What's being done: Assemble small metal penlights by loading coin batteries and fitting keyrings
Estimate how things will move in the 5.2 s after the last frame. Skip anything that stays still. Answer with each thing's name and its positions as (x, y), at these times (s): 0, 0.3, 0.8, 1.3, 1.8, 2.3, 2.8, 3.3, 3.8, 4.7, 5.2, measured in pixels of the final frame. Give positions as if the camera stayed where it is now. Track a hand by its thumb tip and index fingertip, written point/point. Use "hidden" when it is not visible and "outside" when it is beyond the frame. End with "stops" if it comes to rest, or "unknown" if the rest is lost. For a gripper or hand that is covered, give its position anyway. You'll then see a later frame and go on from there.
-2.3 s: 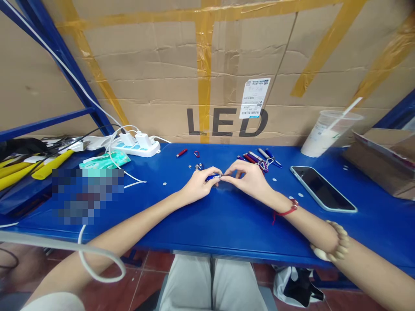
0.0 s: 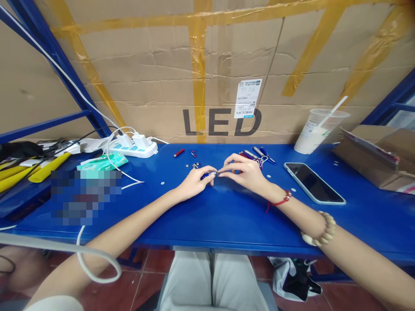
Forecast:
blue metal penlight body: (210, 175) (212, 177) (214, 183) (212, 180) (211, 178) (207, 175) (209, 178) (210, 176) (210, 183) (210, 174) (210, 177)
left hand: (215, 174)/(218, 174) (218, 176)/(220, 182) (220, 182)/(218, 192) (218, 179)/(217, 190) (217, 179)/(219, 178) (215, 173)/(218, 173) (216, 179)/(218, 178) (216, 176)/(218, 178) (217, 184)/(218, 188) (216, 176)/(220, 170) (216, 178)/(219, 175)
right hand: (221, 174)/(219, 171) (222, 175)/(219, 177) (221, 179)/(221, 180) (218, 177)/(219, 178) (214, 176)/(221, 180) (217, 172)/(219, 169) (214, 178)/(219, 181) (217, 176)/(217, 172) (215, 180)/(218, 181) (218, 170)/(218, 171) (218, 174)/(219, 175)

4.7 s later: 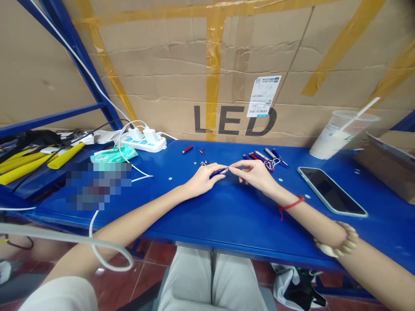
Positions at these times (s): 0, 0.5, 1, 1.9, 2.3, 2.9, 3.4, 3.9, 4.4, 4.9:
left hand: (225, 175)/(230, 170) (225, 177)/(228, 174) (225, 172)/(228, 173) (226, 179)/(230, 178) (225, 176)/(227, 181) (227, 182)/(229, 187) (226, 179)/(221, 181) (228, 177)/(223, 177) (230, 174)/(229, 173) (228, 182)/(224, 183)
right hand: (228, 169)/(227, 170) (227, 173)/(228, 174) (230, 171)/(232, 173) (224, 179)/(227, 184) (228, 176)/(230, 175) (228, 178)/(230, 182) (227, 177)/(229, 181) (227, 173)/(232, 181) (232, 173)/(231, 171) (228, 179)/(230, 182)

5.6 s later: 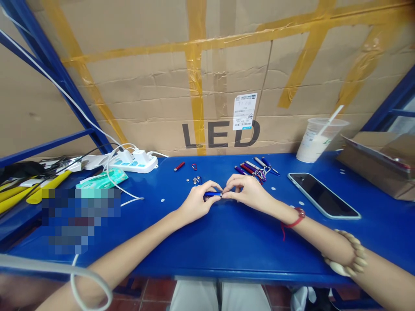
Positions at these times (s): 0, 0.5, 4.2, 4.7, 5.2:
blue metal penlight body: (213, 194) (187, 173) (175, 167) (176, 167) (179, 167)
left hand: (221, 196)/(222, 192) (199, 169)/(200, 166) (187, 163)/(182, 163) (188, 163)/(184, 163) (190, 163)/(188, 163)
right hand: (221, 195)/(223, 196) (236, 165)/(237, 169) outside/(397, 217) outside unknown

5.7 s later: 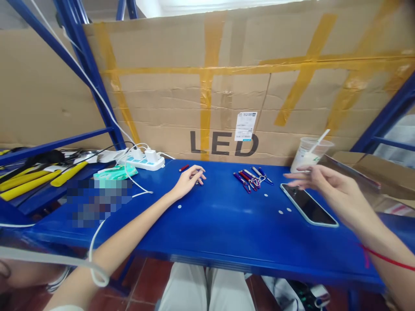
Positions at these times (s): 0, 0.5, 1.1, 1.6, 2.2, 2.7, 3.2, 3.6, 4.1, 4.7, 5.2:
blue metal penlight body: (194, 175) (208, 186) (213, 191) (214, 192) (215, 197) (212, 188) (214, 199) (215, 200) (214, 195) (204, 184) (209, 190)
left hand: (203, 171)/(204, 172) (215, 187)/(218, 193) (220, 193)/(221, 195) (219, 195)/(222, 193) (219, 198)/(221, 196) (217, 189)/(221, 187) (220, 201)/(220, 202) (217, 201)/(218, 204) (218, 195)/(222, 194) (211, 185)/(214, 185) (216, 189)/(220, 192)
right hand: (304, 170)/(291, 171) (225, 184)/(220, 179) (223, 190)/(222, 188) (222, 192)/(222, 192) (220, 197)/(222, 197) (224, 186)/(223, 185) (223, 197)/(223, 200) (222, 198)/(221, 203) (220, 194)/(224, 196) (218, 182)/(213, 183) (218, 186)/(221, 187)

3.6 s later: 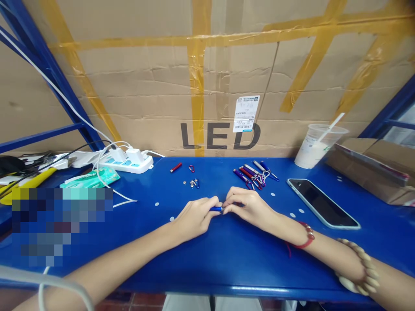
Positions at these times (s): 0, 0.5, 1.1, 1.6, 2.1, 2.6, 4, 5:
blue metal penlight body: (215, 209) (213, 202) (201, 190) (207, 198) (213, 205) (212, 206) (211, 203) (175, 167)
left hand: (217, 210)/(219, 212) (218, 203)/(223, 200) (209, 191)/(213, 190) (216, 198)/(221, 200) (218, 205)/(220, 209) (215, 206)/(214, 209) (220, 203)/(222, 204) (183, 163)/(187, 169)
right hand: (224, 207)/(223, 212) (222, 201)/(226, 203) (218, 187)/(212, 188) (219, 194)/(222, 193) (218, 201)/(221, 202) (216, 204)/(219, 205) (222, 200)/(222, 200) (189, 179)/(190, 180)

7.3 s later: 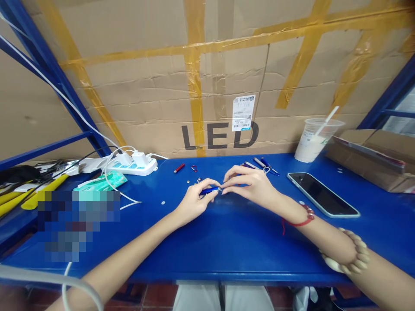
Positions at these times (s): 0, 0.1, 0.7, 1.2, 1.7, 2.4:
blue metal penlight body: (210, 190) (211, 193) (214, 198) (213, 197) (212, 194) (214, 197)
left hand: (218, 190)/(220, 187) (220, 192)/(221, 190) (220, 198)/(217, 201) (218, 198)/(216, 200) (221, 195)/(221, 191) (217, 197)/(222, 197)
right hand: (224, 188)/(222, 189) (224, 190)/(225, 190) (223, 195)/(224, 198) (221, 195)/(222, 197) (221, 191)/(225, 196) (220, 194)/(226, 207)

